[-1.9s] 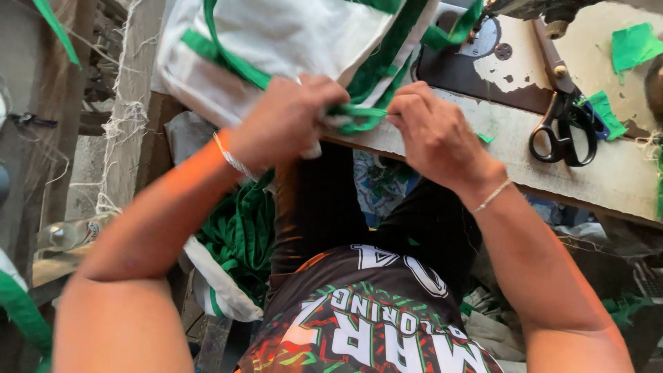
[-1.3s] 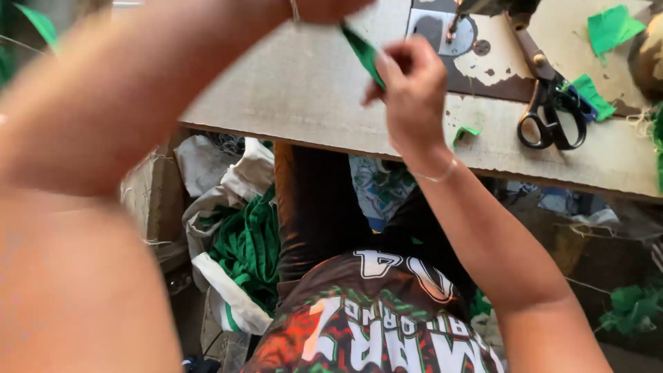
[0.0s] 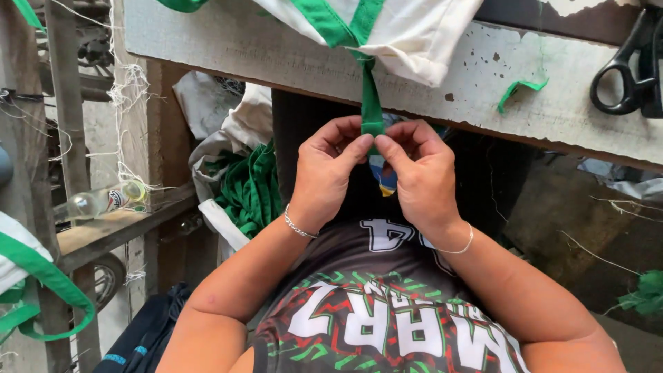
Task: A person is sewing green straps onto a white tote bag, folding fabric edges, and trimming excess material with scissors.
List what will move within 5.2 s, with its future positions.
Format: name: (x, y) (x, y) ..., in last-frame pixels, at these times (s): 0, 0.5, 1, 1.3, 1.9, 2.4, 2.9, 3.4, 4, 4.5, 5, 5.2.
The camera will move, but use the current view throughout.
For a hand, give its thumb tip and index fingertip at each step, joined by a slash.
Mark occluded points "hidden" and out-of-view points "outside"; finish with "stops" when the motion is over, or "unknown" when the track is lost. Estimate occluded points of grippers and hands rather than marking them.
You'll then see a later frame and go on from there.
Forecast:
white tote bag with green straps: (378, 29) (371, 37) (372, 34) (369, 32) (368, 35) (372, 35) (372, 41) (377, 43) outside outside outside outside
left hand: (371, 136)/(369, 122) (381, 136)/(382, 128) (376, 137)/(383, 137) (375, 136)/(383, 138) (374, 140)/(383, 145) (381, 139)/(387, 139) (379, 143)/(390, 140) (379, 153)/(385, 150) (333, 97)/(320, 98) (368, 86)/(358, 40) (375, 77)/(379, 53) (378, 66)/(389, 56)
right hand: (381, 138)/(387, 136) (393, 137)/(385, 148) (408, 140)/(392, 148) (384, 146)/(378, 146) (380, 167)/(383, 170) (388, 154)/(395, 152) (393, 152)/(387, 162) (389, 125)/(387, 112) (343, 77)/(330, 65) (372, 57)/(375, 72) (404, 49)/(426, 66) (406, 53)/(411, 56)

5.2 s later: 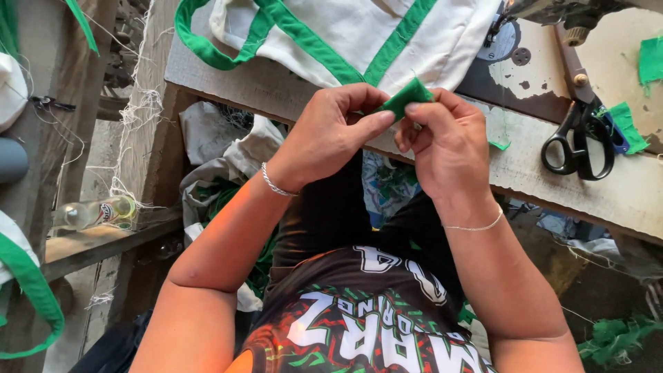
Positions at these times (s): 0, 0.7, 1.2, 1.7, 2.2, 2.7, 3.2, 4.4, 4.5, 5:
white tote bag with green straps: (352, 39) (355, 44) (368, 42) (366, 37) (365, 50) (359, 51) (354, 45) (363, 38) (359, 36) (365, 37)
large black-handled scissors: (581, 109) (581, 109) (581, 109) (581, 109) (581, 109) (580, 102) (580, 179) (571, 150) (587, 137) (475, 165)
left hand: (390, 116)/(397, 109) (367, 101)/(392, 105) (405, 115)/(391, 93) (407, 114)/(402, 88) (414, 122)/(411, 129) (407, 112)/(404, 125) (404, 116)/(404, 125) (410, 120)/(409, 128) (412, 124)/(409, 133) (408, 138)/(408, 130)
right hand: (410, 109)/(413, 112) (406, 93)/(406, 101) (410, 101)/(417, 113) (413, 105)/(420, 99) (421, 108)/(418, 114) (558, 158)/(585, 131) (557, 232)/(583, 219) (536, 197)/(562, 210) (543, 180)/(596, 204) (455, 239)/(499, 197)

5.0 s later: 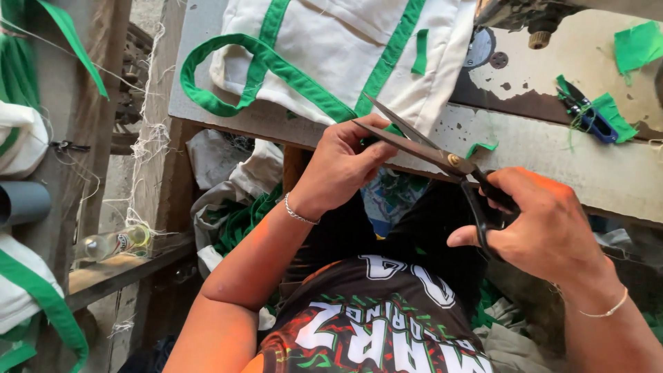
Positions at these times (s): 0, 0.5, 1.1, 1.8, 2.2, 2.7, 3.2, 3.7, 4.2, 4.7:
white tote bag with green straps: (344, 60) (344, 61) (340, 61) (352, 50) (348, 54) (348, 57) (348, 52) (345, 47) (334, 58) (327, 67)
large black-handled scissors: (461, 168) (461, 166) (571, 127) (572, 97) stops
left hand: (394, 148)/(394, 141) (399, 146)/(401, 147) (398, 127)/(396, 128) (399, 129)/(386, 120) (400, 133)/(393, 127) (390, 134)/(388, 125) (384, 129)/(380, 132) (378, 125)/(373, 121) (364, 120)/(361, 118) (371, 128)/(367, 126)
right hand: (451, 241)/(491, 196) (450, 236)/(494, 211) (536, 173)/(590, 184) (414, 121)/(414, 124) (418, 126)/(412, 130) (407, 133)/(411, 147) (397, 125)/(402, 128) (391, 116)/(398, 120) (381, 126)/(381, 121) (377, 121)/(381, 124)

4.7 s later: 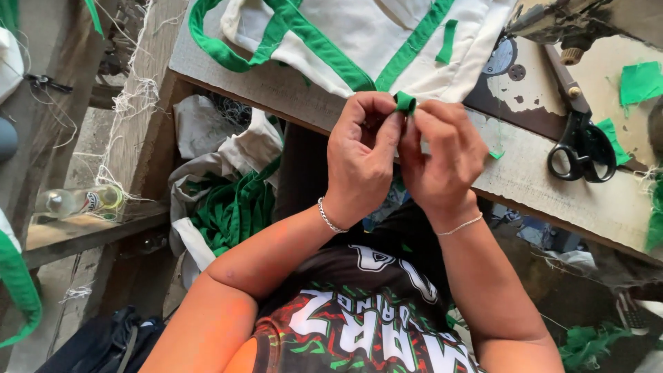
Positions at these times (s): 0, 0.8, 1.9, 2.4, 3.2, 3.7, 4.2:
white tote bag with green straps: (368, 41) (364, 52) (386, 92) (377, 75) (395, 33) (392, 34) (400, 33)
left hand: (398, 114)/(395, 111) (393, 123)/(391, 120) (395, 137)/(399, 135) (368, 139)/(378, 128) (416, 106)/(414, 101) (409, 126)/(398, 119) (414, 126)/(405, 119)
right hand: (409, 107)/(414, 110) (411, 124)/(408, 125) (410, 137)/(407, 139) (405, 140)/(415, 138) (422, 109)/(425, 101) (413, 123)/(411, 117) (413, 123)/(413, 121)

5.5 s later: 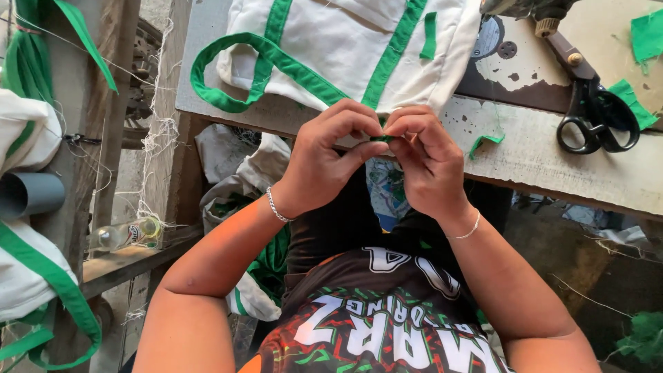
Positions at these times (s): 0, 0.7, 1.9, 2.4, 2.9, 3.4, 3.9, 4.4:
white tote bag with green straps: (350, 52) (355, 50) (349, 53) (325, 49) (328, 49) (338, 55) (332, 59) (337, 65)
large black-handled scissors: (584, 85) (584, 85) (584, 85) (601, 73) (612, 29) (612, 29) hidden hidden
small blue-handled thread snips: hidden hidden hidden (616, 100) (603, 108) (468, 119) (361, 124) (428, 86)
left hand: (385, 143)/(380, 133) (387, 133)/(389, 125) (374, 122)/(377, 122) (320, 93)/(320, 101) (330, 102)/(333, 99) (343, 122)/(347, 122) (345, 127)/(347, 123) (353, 137)/(353, 134)
right hand: (390, 133)/(388, 132) (398, 131)/(394, 125) (448, 117)/(441, 115) (601, 122)/(613, 106) (596, 125)/(600, 118) (471, 129)/(465, 104) (369, 129)/(362, 114) (402, 89)/(409, 75)

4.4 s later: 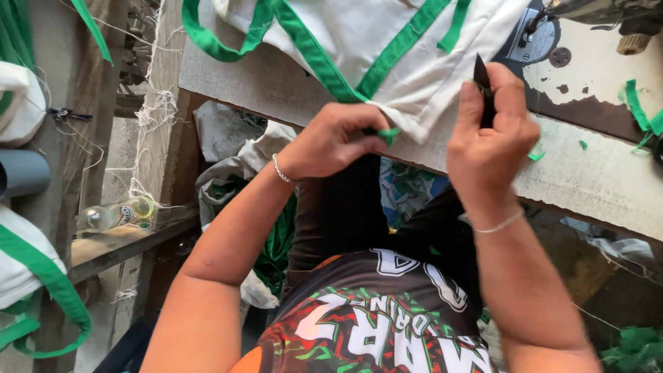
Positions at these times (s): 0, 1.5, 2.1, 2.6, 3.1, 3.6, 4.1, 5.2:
small blue-handled thread snips: (484, 88) (401, 125) (403, 129) stops
right hand: (455, 90)/(465, 74) (404, 131)/(410, 136) (399, 129)/(395, 132) (410, 132)/(402, 135) (412, 124)/(408, 141) (407, 130)/(403, 141) (419, 130)/(417, 143) (414, 130)/(416, 144)

